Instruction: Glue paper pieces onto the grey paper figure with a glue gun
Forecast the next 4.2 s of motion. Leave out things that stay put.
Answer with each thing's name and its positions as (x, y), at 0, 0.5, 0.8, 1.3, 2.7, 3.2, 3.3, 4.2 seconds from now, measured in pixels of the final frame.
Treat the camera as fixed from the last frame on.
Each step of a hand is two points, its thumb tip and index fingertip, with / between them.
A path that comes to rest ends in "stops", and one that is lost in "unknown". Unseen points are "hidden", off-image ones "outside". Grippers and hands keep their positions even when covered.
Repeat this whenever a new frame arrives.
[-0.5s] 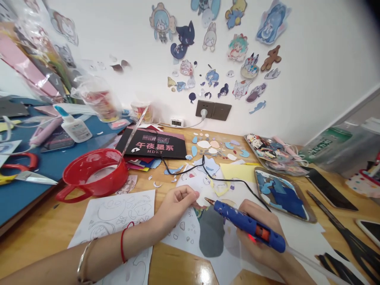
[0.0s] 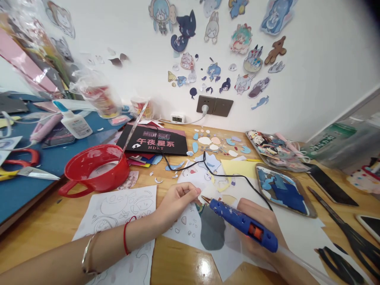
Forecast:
blue hot glue gun: (242, 223) (243, 219) (246, 219) (244, 218) (247, 211) (254, 207) (254, 207) (252, 202)
right hand: (240, 224)/(247, 230) (239, 218)/(240, 219) (242, 216)/(247, 223) (247, 222)/(248, 228) (254, 222)/(256, 222) (258, 221)/(256, 218) (259, 221)/(259, 219) (262, 218)/(255, 214)

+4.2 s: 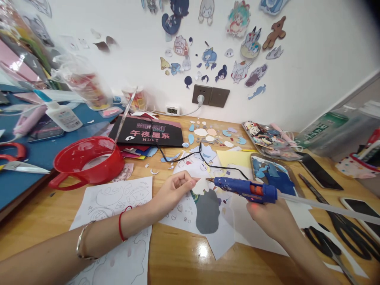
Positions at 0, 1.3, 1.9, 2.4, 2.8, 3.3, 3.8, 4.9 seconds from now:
blue hot glue gun: (246, 189) (243, 208) (231, 187) stops
white paper face piece: (201, 186) (207, 192) (212, 197) (213, 200) (216, 198) (211, 200) (208, 202) (207, 201)
left hand: (200, 180)/(191, 189) (202, 191)/(202, 199) (202, 200)/(205, 204) (205, 203)/(208, 206) (208, 239)/(210, 183) (204, 234)/(205, 195) (205, 242)/(202, 204) (207, 239)/(201, 208)
right hand: (255, 203)/(248, 200) (265, 214)/(244, 197) (223, 194)/(219, 193) (224, 196)/(222, 199) (229, 208)/(229, 208) (232, 217)/(224, 215) (227, 213)/(223, 214) (222, 207)/(221, 210)

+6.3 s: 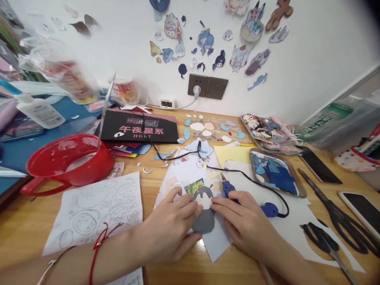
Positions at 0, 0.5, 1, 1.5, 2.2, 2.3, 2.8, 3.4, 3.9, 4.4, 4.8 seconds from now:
blue hot glue gun: (232, 192) (232, 192) (240, 207) (243, 201) (250, 205) (254, 210) (237, 231) (228, 233) (224, 231) (221, 217) (219, 214)
grey paper figure: (204, 211) (202, 206) (197, 206) (196, 211) stops
white paper face piece: (204, 201) (202, 199) (198, 200) (191, 207) (190, 212) (190, 211) (189, 207) (188, 207) stops
left hand: (203, 233)/(206, 212) (193, 221)/(192, 221) (196, 219)/(198, 195) (180, 211)/(201, 202) (186, 205)/(199, 212) (189, 207)/(197, 212) (187, 205)/(189, 211) (184, 206)/(182, 214) (180, 206)/(179, 211) stops
right hand: (228, 211)/(212, 206) (231, 212)/(219, 211) (261, 216)/(232, 199) (251, 206)/(237, 177) (258, 205)/(248, 198) (257, 210)/(250, 203) (237, 221)/(232, 221) (227, 224)/(223, 222) (228, 221)/(226, 223) (234, 219)/(230, 218) (232, 217)/(229, 216)

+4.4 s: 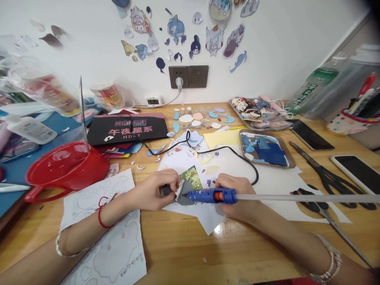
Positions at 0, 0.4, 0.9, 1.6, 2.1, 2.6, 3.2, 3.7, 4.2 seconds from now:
blue hot glue gun: (212, 196) (210, 194) (214, 187) (211, 189) (229, 180) (232, 180) (244, 165) (238, 156) (218, 155)
grey paper figure: (184, 194) (184, 194) (185, 194) (184, 194) (185, 194) (187, 194) (189, 194) (183, 190) (167, 188)
left hand: (173, 192)/(172, 194) (173, 191)/(172, 195) (172, 192)/(171, 196) (173, 191)/(171, 196) (178, 192)/(180, 195) unknown
right hand: (225, 196)/(221, 195) (223, 194)/(220, 193) (227, 191)/(219, 190) (224, 189)/(221, 190) (237, 179)/(234, 182) (241, 181)/(236, 182) (241, 178)/(233, 175) (226, 166)/(219, 170) (245, 166)/(219, 166)

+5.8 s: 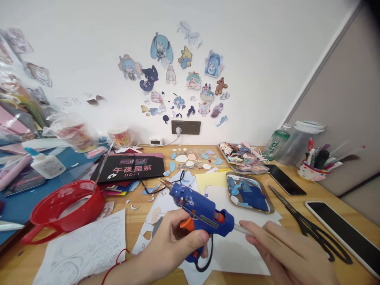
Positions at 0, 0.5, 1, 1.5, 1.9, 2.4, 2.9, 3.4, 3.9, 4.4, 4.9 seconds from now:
blue hot glue gun: (201, 213) (202, 216) (206, 211) (218, 227) (230, 222) (238, 235) (218, 243) (207, 245) (202, 243) (202, 242) (205, 239)
grey paper figure: (158, 228) (158, 228) (158, 228) (158, 228) (158, 228) (170, 238) (170, 236) (168, 235) (169, 234) stops
left hand: (210, 232)/(209, 238) (211, 237)/(208, 247) (217, 230)/(212, 244) (229, 245)/(214, 260) (194, 275)/(202, 265) (176, 243)/(171, 242) (169, 237)/(169, 244) (165, 236)/(167, 242) (165, 234)/(166, 240) stops

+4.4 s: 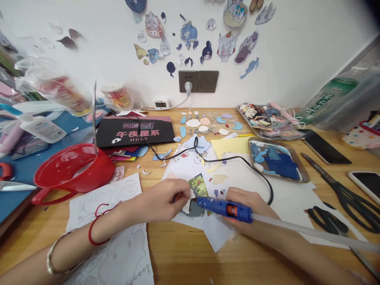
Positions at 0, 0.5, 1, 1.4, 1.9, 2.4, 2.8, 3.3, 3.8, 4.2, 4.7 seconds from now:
blue hot glue gun: (224, 208) (227, 206) (228, 215) (228, 218) (234, 216) (249, 211) (248, 209) (253, 207) (248, 213) (247, 214) (234, 216)
grey paper figure: (194, 208) (195, 207) (194, 208) (194, 207) (195, 207) (195, 206) (196, 205) (195, 203) (199, 200) (198, 204) (197, 206)
left hand: (185, 198)/(184, 206) (185, 198)/(185, 205) (184, 199)/(184, 205) (184, 199)/(184, 206) (186, 200)/(186, 206) (193, 200)/(191, 204) (192, 203)/(192, 208) (191, 202)/(186, 206) (193, 205)/(199, 206) (192, 203)/(199, 209) (191, 202)/(195, 209)
right hand: (225, 212)/(225, 214) (227, 208)/(233, 211) (234, 217)/(236, 219) (237, 220)/(238, 221) (239, 215)/(234, 214) (247, 211)/(242, 205) (247, 209)/(241, 203) (249, 209)/(244, 203) (247, 214)/(242, 208) (248, 214)/(243, 210) (237, 217)/(234, 213)

